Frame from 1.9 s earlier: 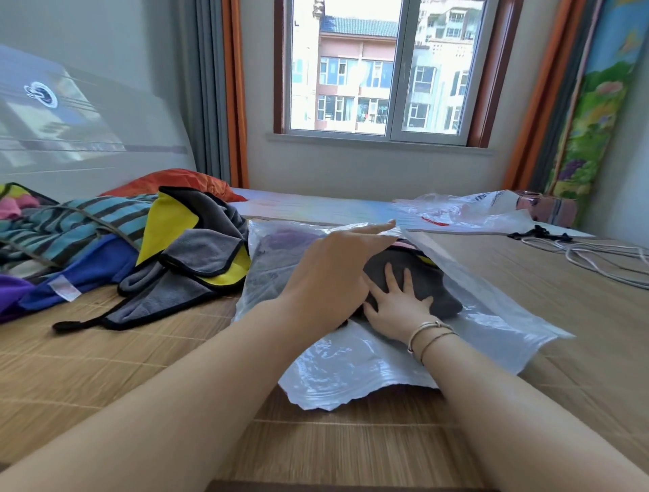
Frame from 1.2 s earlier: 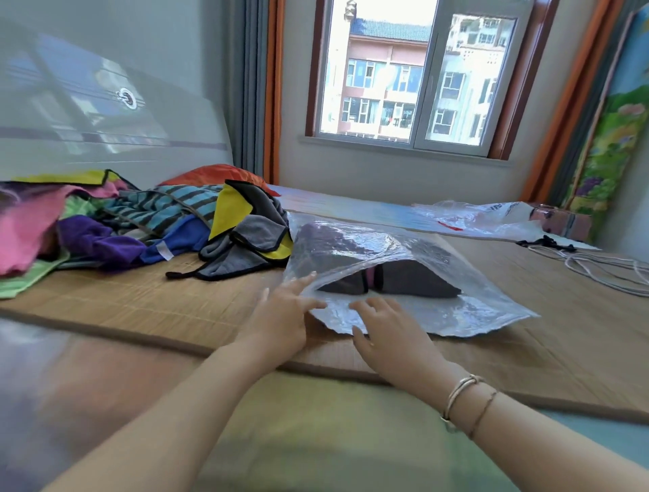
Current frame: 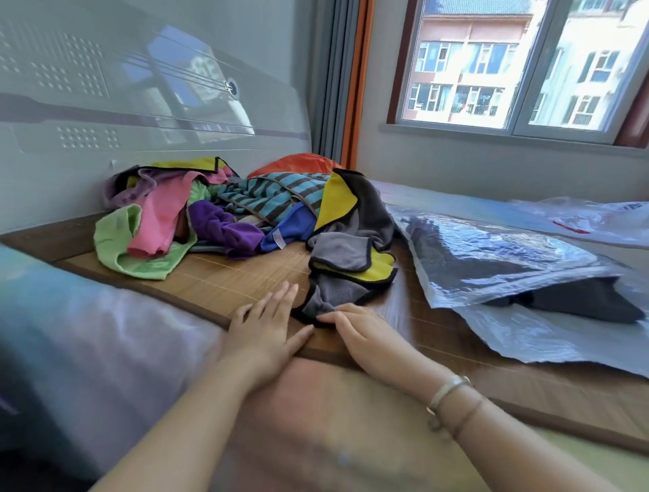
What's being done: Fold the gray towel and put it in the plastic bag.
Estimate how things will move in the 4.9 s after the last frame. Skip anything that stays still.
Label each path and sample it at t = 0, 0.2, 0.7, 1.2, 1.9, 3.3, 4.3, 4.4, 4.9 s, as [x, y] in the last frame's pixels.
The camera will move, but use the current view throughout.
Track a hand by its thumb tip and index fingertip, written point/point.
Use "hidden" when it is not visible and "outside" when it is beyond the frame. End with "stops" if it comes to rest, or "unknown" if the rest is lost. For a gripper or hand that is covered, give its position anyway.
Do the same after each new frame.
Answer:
gray and yellow towel: [345, 272] [359, 297] [395, 366] [405, 397] [466, 394] [496, 329] [351, 267] [339, 300] [345, 336]
left hand: [310, 320]/[296, 280] [325, 328]/[327, 297] [392, 355]/[371, 318] [421, 357]/[407, 354] [430, 293]/[440, 306] outside [324, 282]/[338, 233] [313, 352]/[308, 335] [327, 325]/[335, 310]
right hand: [334, 312]/[313, 316] [377, 344]/[346, 348] [444, 372]/[477, 405] [457, 370]/[455, 341] [604, 402]/[591, 408] outside [411, 249]/[421, 254] [397, 301]/[409, 308] [379, 294]/[393, 307]

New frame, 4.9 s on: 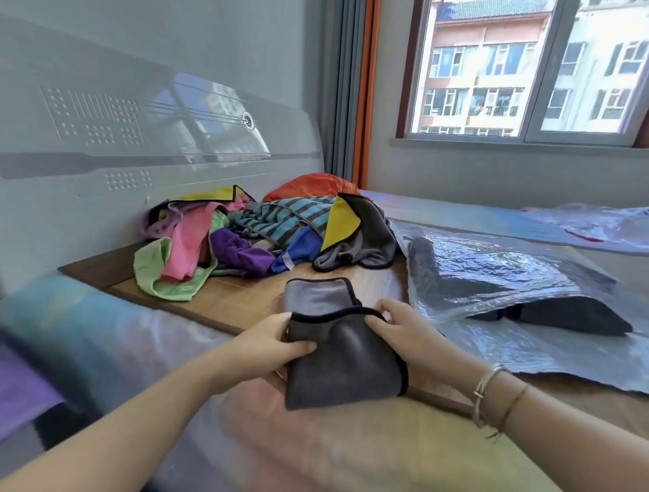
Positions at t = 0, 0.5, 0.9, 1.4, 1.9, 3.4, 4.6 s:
gray and yellow towel: [340, 350] [324, 327] [321, 344] [490, 445] [621, 465] [496, 285] [471, 297]
clear plastic bag: [522, 299] [522, 299] [522, 299] [522, 299] [522, 299] [547, 315] [512, 280]
left hand: [318, 341]/[325, 329] [300, 293]/[273, 296] [305, 292]/[295, 285] [531, 348]/[530, 331] [546, 403]/[540, 396] [459, 291]/[490, 239] [424, 319]/[461, 280]
right hand: [366, 313]/[376, 325] [347, 284]/[356, 279] [346, 301]/[358, 300] [520, 364]/[500, 311] outside/[623, 350] [452, 275]/[462, 254] [451, 327]/[446, 297]

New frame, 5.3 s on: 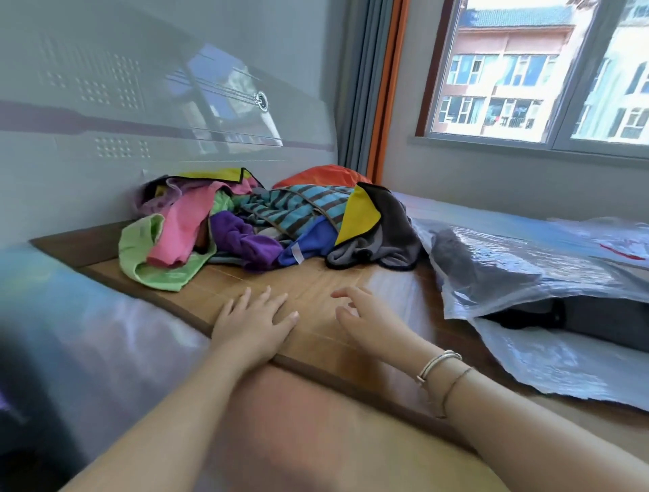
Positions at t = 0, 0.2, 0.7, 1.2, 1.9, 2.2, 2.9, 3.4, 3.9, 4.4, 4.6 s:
gray and yellow towel: [373, 228] [373, 228] [373, 232] [375, 312] [389, 349] [417, 394] [478, 421] [479, 415] [467, 397] [488, 425] [486, 431]
left hand: [299, 309]/[287, 288] [288, 301]/[275, 279] [287, 302]/[276, 280] [330, 362]/[365, 310] [472, 449]/[439, 472] [457, 400]/[475, 413] [518, 390]/[521, 397] [571, 441]/[551, 425] [465, 362]/[485, 415] [571, 392]/[589, 431] [568, 394]/[572, 435]
right hand: [339, 305]/[329, 291] [329, 275]/[327, 264] [335, 268]/[327, 272] [394, 418]/[375, 392] [490, 437]/[503, 447] [494, 434]/[511, 453] [592, 391]/[588, 394] [631, 403]/outside [634, 446]/outside [622, 460]/[633, 460] [621, 473]/[646, 479]

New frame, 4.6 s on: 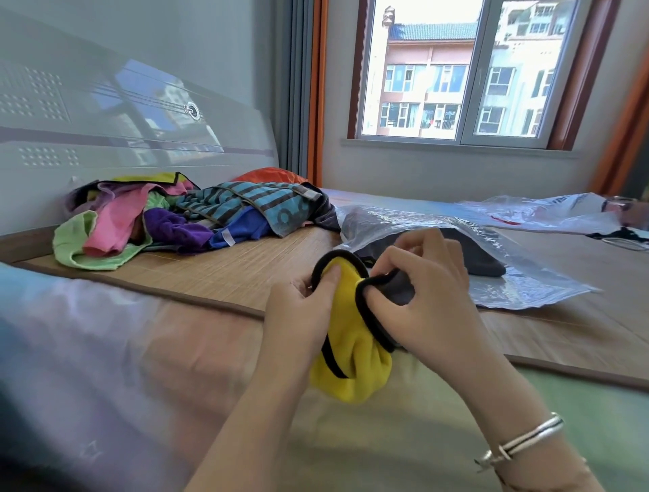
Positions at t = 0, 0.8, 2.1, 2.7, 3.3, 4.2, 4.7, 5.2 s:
gray and yellow towel: [353, 327] [361, 332] [283, 287] [264, 190] [265, 320] [261, 320] [372, 302] [412, 296]
left hand: [343, 257]/[351, 282] [364, 286]/[360, 280] [185, 146]/[193, 155] [188, 180]/[192, 163] [192, 290]/[190, 297] [253, 278]/[255, 270] [396, 236]/[393, 210] [401, 248]/[419, 244]
right hand: [360, 287]/[369, 286] [358, 275]/[371, 287] [331, 186]/[370, 174] [324, 196]/[320, 178] [308, 290]/[312, 294] [309, 292]/[319, 263] [444, 259]/[438, 263] [462, 256]/[456, 247]

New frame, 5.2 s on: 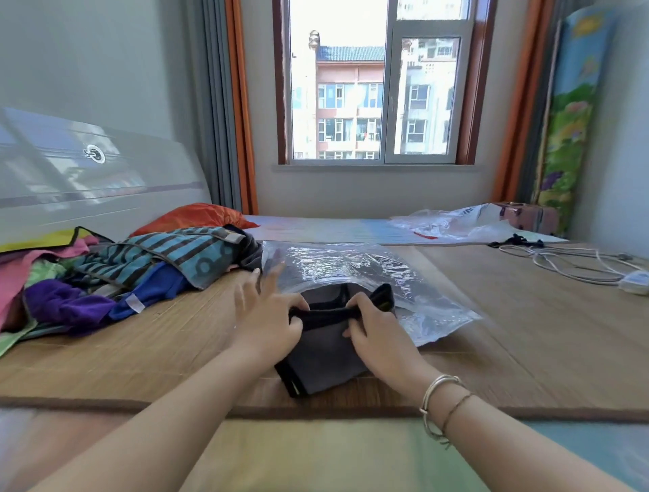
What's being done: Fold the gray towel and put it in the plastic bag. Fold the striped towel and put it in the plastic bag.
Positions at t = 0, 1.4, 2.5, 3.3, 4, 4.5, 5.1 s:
gray and yellow towel: [328, 345] [379, 280] [371, 283] stops
blue and brown striped towel: [167, 256] [167, 256] [167, 256] [167, 256] [166, 257] [139, 291] [145, 339]
clear plastic bag: [360, 284] [375, 306] [363, 273] stops
left hand: [297, 315]/[314, 308] [329, 267]/[356, 232] [256, 332]/[289, 310] [71, 368]/[89, 340] [67, 371]/[89, 343] [74, 381]/[61, 346] [150, 426]/[151, 427]
right hand: [352, 317]/[346, 309] [359, 278]/[375, 250] [313, 339]/[322, 310] [165, 309]/[171, 316] [181, 297]/[190, 306] [131, 368]/[116, 378] [204, 393]/[163, 440]

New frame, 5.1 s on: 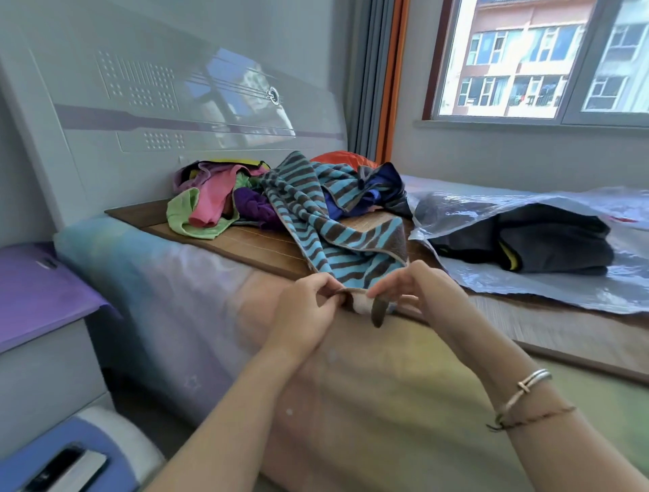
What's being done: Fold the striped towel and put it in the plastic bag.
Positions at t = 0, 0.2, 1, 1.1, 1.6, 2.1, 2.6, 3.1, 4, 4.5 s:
blue and brown striped towel: [330, 233] [345, 260] [381, 313] [397, 319] [423, 327] [427, 354] [423, 334] [410, 321] [396, 336] [406, 334]
left hand: [344, 294]/[345, 294] [354, 321]/[354, 322] [398, 297]/[404, 258] [406, 301]/[417, 277] [425, 302]/[437, 287] [495, 290]/[484, 299] [432, 342]/[453, 315] [361, 280]/[371, 278] [413, 282]/[392, 267] [407, 335]/[406, 316]
right hand: [399, 276]/[368, 299] [408, 284]/[408, 281] [476, 305]/[477, 308] [513, 320]/[522, 324] [587, 353]/[601, 365] [562, 346]/[538, 317] [514, 305]/[524, 306] [505, 293]/[488, 285] [432, 305]/[447, 303] [471, 281]/[485, 286]

